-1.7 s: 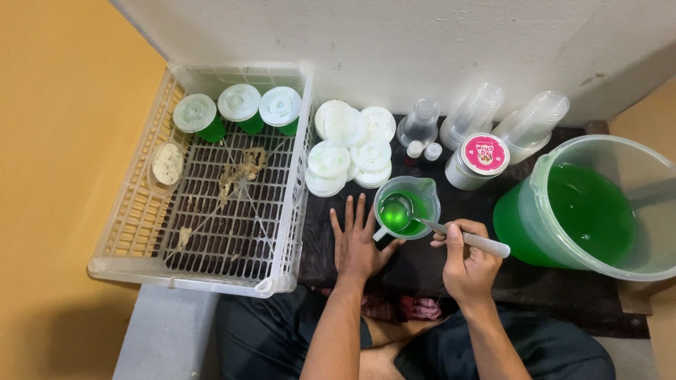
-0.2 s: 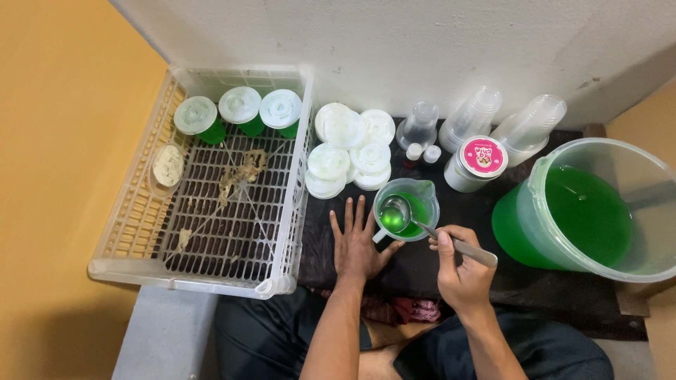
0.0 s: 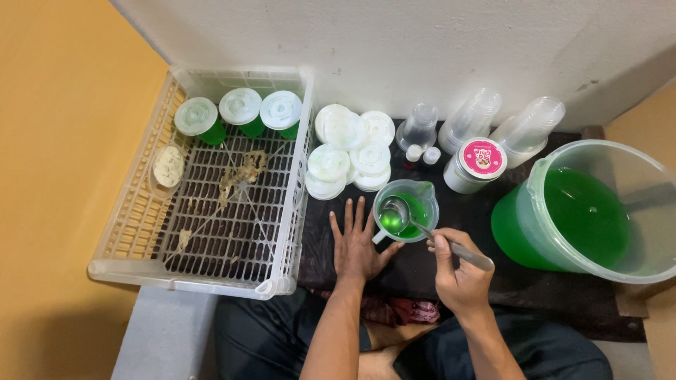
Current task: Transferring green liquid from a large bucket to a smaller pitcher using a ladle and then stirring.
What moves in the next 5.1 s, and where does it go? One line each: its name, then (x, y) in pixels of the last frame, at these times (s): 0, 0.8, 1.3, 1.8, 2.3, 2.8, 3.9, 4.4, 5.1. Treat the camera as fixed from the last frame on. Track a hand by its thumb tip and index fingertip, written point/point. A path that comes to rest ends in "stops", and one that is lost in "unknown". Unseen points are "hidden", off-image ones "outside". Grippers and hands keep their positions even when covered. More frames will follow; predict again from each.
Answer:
metal ladle: (434, 235) (421, 236) (446, 229) (487, 223) outside (650, 216) (655, 218) (650, 220) (648, 220)
right hand: (435, 239)/(434, 233) (426, 251)/(415, 239) (452, 242)/(451, 239) (515, 235)/(510, 230) outside outside outside outside outside

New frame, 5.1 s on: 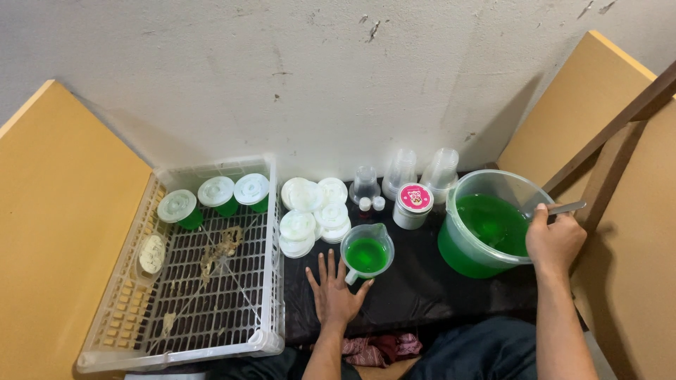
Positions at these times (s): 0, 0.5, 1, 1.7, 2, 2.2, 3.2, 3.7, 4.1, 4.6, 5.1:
metal ladle: (528, 217) (527, 217) (527, 217) (528, 216) (528, 216) (529, 218) (515, 218) (513, 218) stops
right hand: (545, 209)/(545, 211) (543, 208)/(543, 212) (542, 208)/(540, 212) (541, 207)/(540, 212) (541, 208)/(539, 215) (542, 210)/(541, 214) (521, 212)/(521, 221) (520, 213)/(524, 219) (519, 212)/(520, 217) (518, 214)/(521, 216) (513, 214)/(526, 219)

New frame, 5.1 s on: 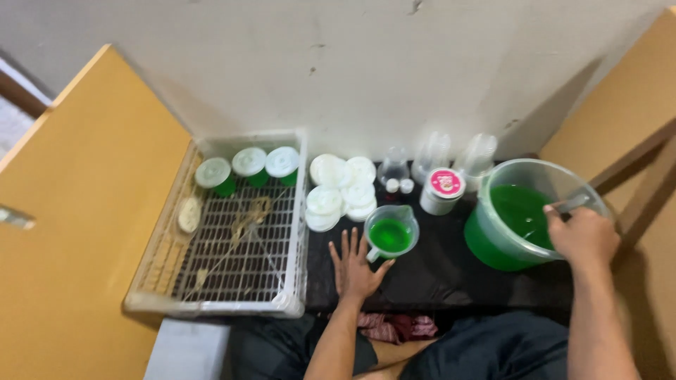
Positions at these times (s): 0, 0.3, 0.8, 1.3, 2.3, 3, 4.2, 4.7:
right hand: (552, 211)/(565, 218) (558, 214)/(576, 221) (557, 213)/(571, 222) (546, 219)/(552, 222) (553, 211)/(557, 207) (548, 216)/(554, 219) stops

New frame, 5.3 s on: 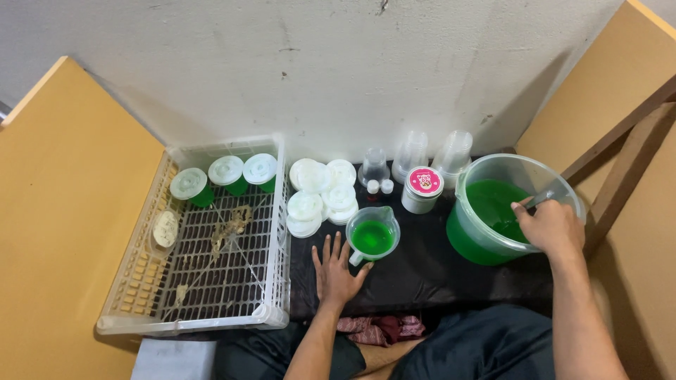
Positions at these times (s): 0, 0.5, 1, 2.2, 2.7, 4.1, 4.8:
metal ladle: (518, 212) (517, 214) (517, 213) (515, 211) (516, 212) (534, 199) (533, 202)
right hand: (521, 209)/(524, 211) (521, 208)/(528, 215) (521, 209)/(524, 213) (519, 208)/(522, 210) (520, 210)/(525, 214) (557, 191)/(557, 193) (551, 190)/(555, 193)

